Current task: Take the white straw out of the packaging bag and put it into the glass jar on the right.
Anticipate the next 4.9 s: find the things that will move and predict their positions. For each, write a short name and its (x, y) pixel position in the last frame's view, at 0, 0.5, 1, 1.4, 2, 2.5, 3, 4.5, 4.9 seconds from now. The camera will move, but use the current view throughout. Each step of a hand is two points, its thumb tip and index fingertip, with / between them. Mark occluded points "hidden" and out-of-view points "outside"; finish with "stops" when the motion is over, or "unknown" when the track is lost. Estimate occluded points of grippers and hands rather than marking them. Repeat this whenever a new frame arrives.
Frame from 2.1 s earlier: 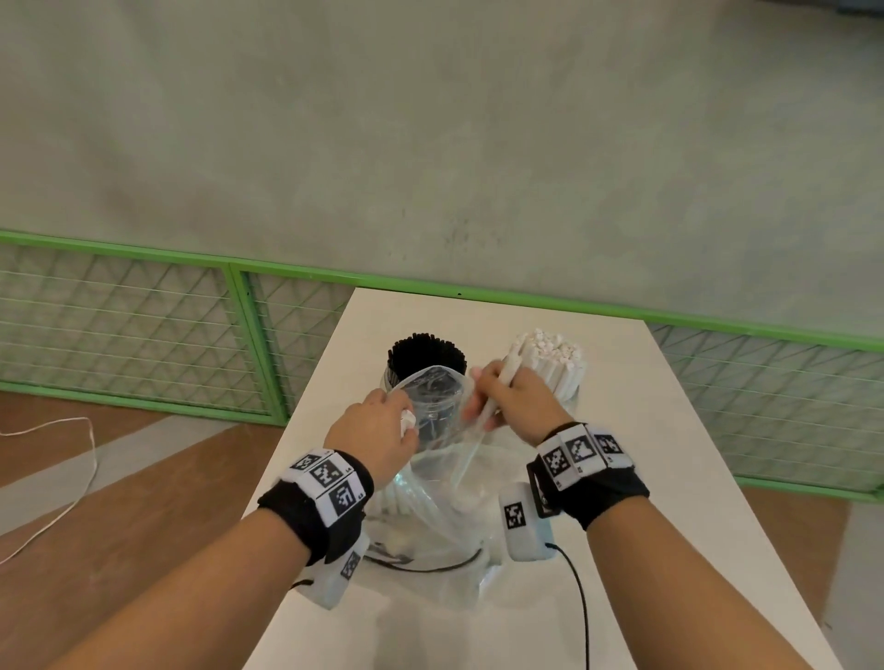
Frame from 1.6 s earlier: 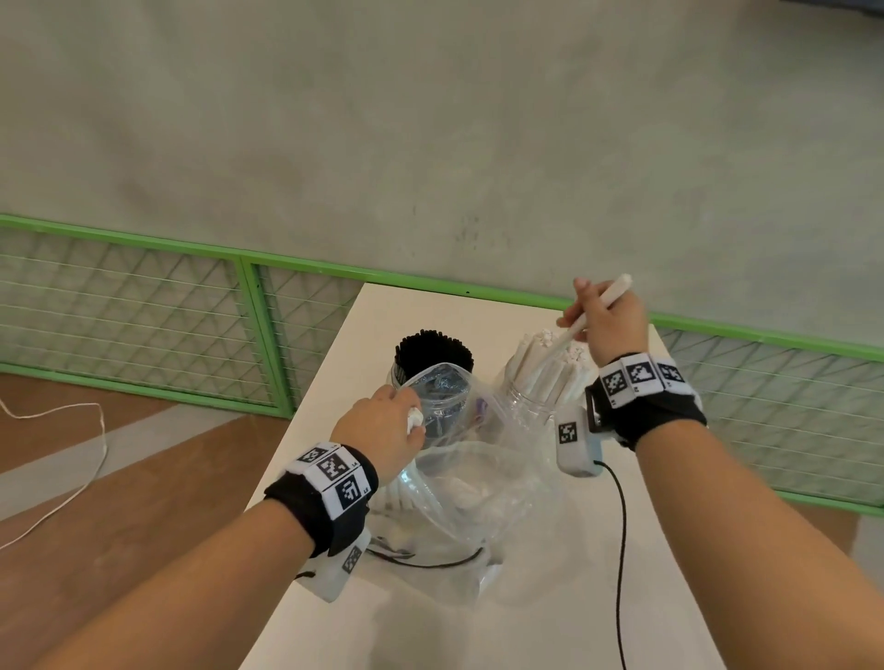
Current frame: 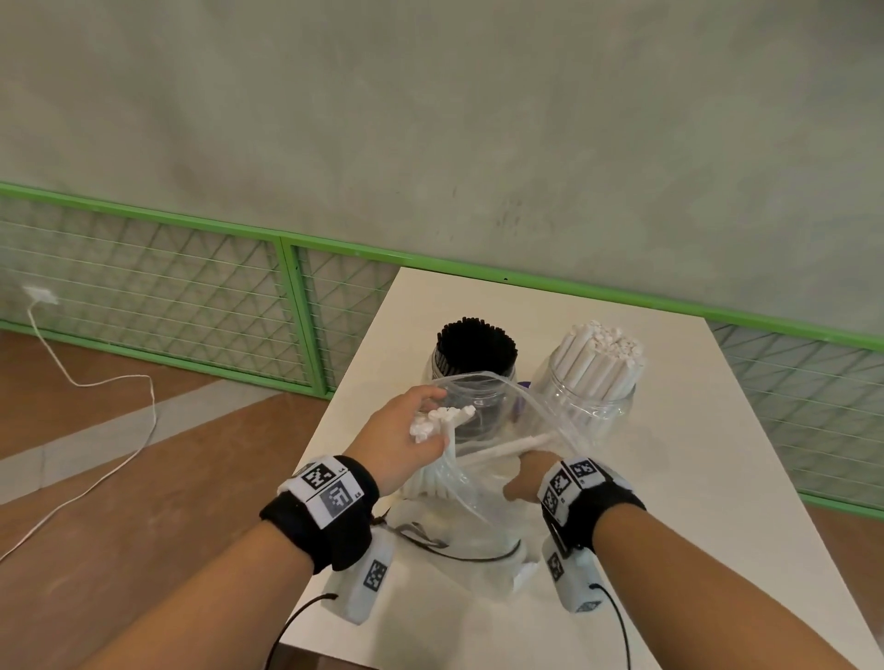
clear plastic packaging bag: (486, 456) (471, 452) (477, 465) (479, 452) (468, 437) (471, 436) (464, 444) (506, 447) (506, 452)
small bunch of white straws: (504, 449) hidden hidden hidden hidden (471, 421) (455, 407) (629, 323) (585, 365)
thick bundle of white straws: (437, 453) (443, 451) (445, 464) (452, 456) (454, 450) (413, 429) (433, 435) (423, 429) (422, 432)
left hand: (446, 435)/(448, 390) (448, 434)/(465, 401) (450, 460)/(465, 428) (453, 450)/(465, 419) (480, 445)/(474, 399) (426, 403)/(420, 396) (443, 404)/(443, 386) (434, 398)/(435, 383) (433, 399)/(435, 381)
right hand: (503, 492)/(519, 469) (463, 441)/(479, 432) (477, 479)/(491, 458) (483, 487)/(493, 460) (476, 458)/(467, 428) (493, 447)/(482, 425) (467, 433)/(461, 417) (608, 295)/(609, 303) (573, 325)/(571, 328)

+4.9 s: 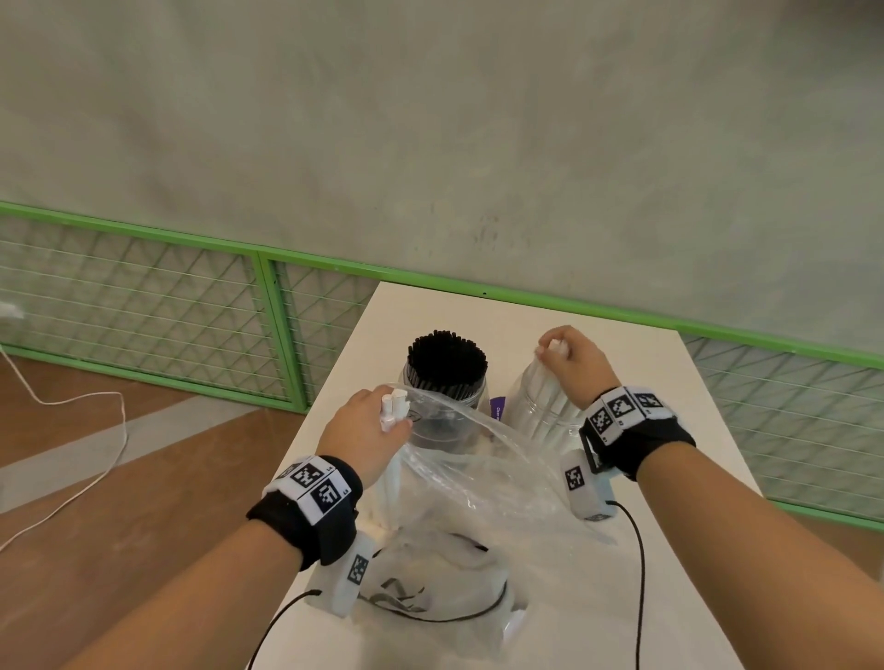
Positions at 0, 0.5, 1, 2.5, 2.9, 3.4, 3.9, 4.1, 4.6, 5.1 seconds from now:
clear plastic packaging bag: (477, 472) (479, 470) (438, 471) (431, 483) (434, 476) (436, 478) (427, 469) (432, 473) (477, 466) (532, 491)
thick bundle of white straws: (392, 453) (394, 451) (390, 452) (398, 453) (408, 438) (416, 441) (446, 422) (448, 453) (564, 338) (655, 314)
left hand: (403, 419)/(406, 400) (406, 419)/(407, 402) (415, 438)/(398, 391) (378, 435)/(369, 401) (431, 501)/(378, 395) (414, 475)/(381, 405) (417, 474)/(374, 406) (421, 483)/(380, 410) (456, 470)/(392, 385) (482, 457)/(462, 398)
right hand: (544, 343)/(542, 346) (547, 322)/(549, 310) (409, 444)/(422, 409) (364, 449)/(378, 412) (380, 412)/(385, 405) (380, 432)/(400, 404) (427, 391)/(439, 376) (422, 439)/(434, 427) (575, 290)/(594, 278) (684, 264)/(706, 260)

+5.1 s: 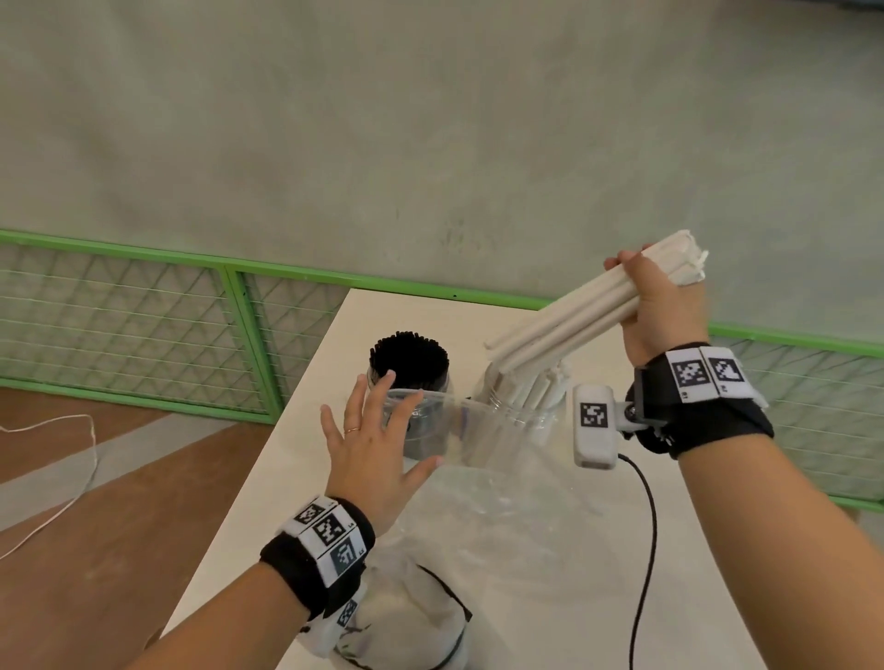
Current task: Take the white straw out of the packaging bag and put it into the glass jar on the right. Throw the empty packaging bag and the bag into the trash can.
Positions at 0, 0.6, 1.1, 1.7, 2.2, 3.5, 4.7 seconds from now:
clear plastic packaging bag: (483, 477) (483, 477) (483, 477) (483, 477) (483, 477) (466, 489) (402, 357)
thick bundle of white straws: (597, 307) (574, 319) (540, 326) (533, 338) (528, 328) hidden hidden
left hand: (440, 456)/(420, 399) (539, 441)/(520, 396) (530, 440)/(518, 397) (507, 384)/(494, 346) (527, 388)/(504, 347) (438, 441)/(457, 395) (413, 344)/(370, 302)
right hand: (620, 257)/(639, 253) (570, 277)/(589, 265) (533, 288)/(549, 274) (529, 345)/(564, 311) (517, 386)/(550, 344) (479, 480)/(476, 402) (414, 356)/(417, 305)

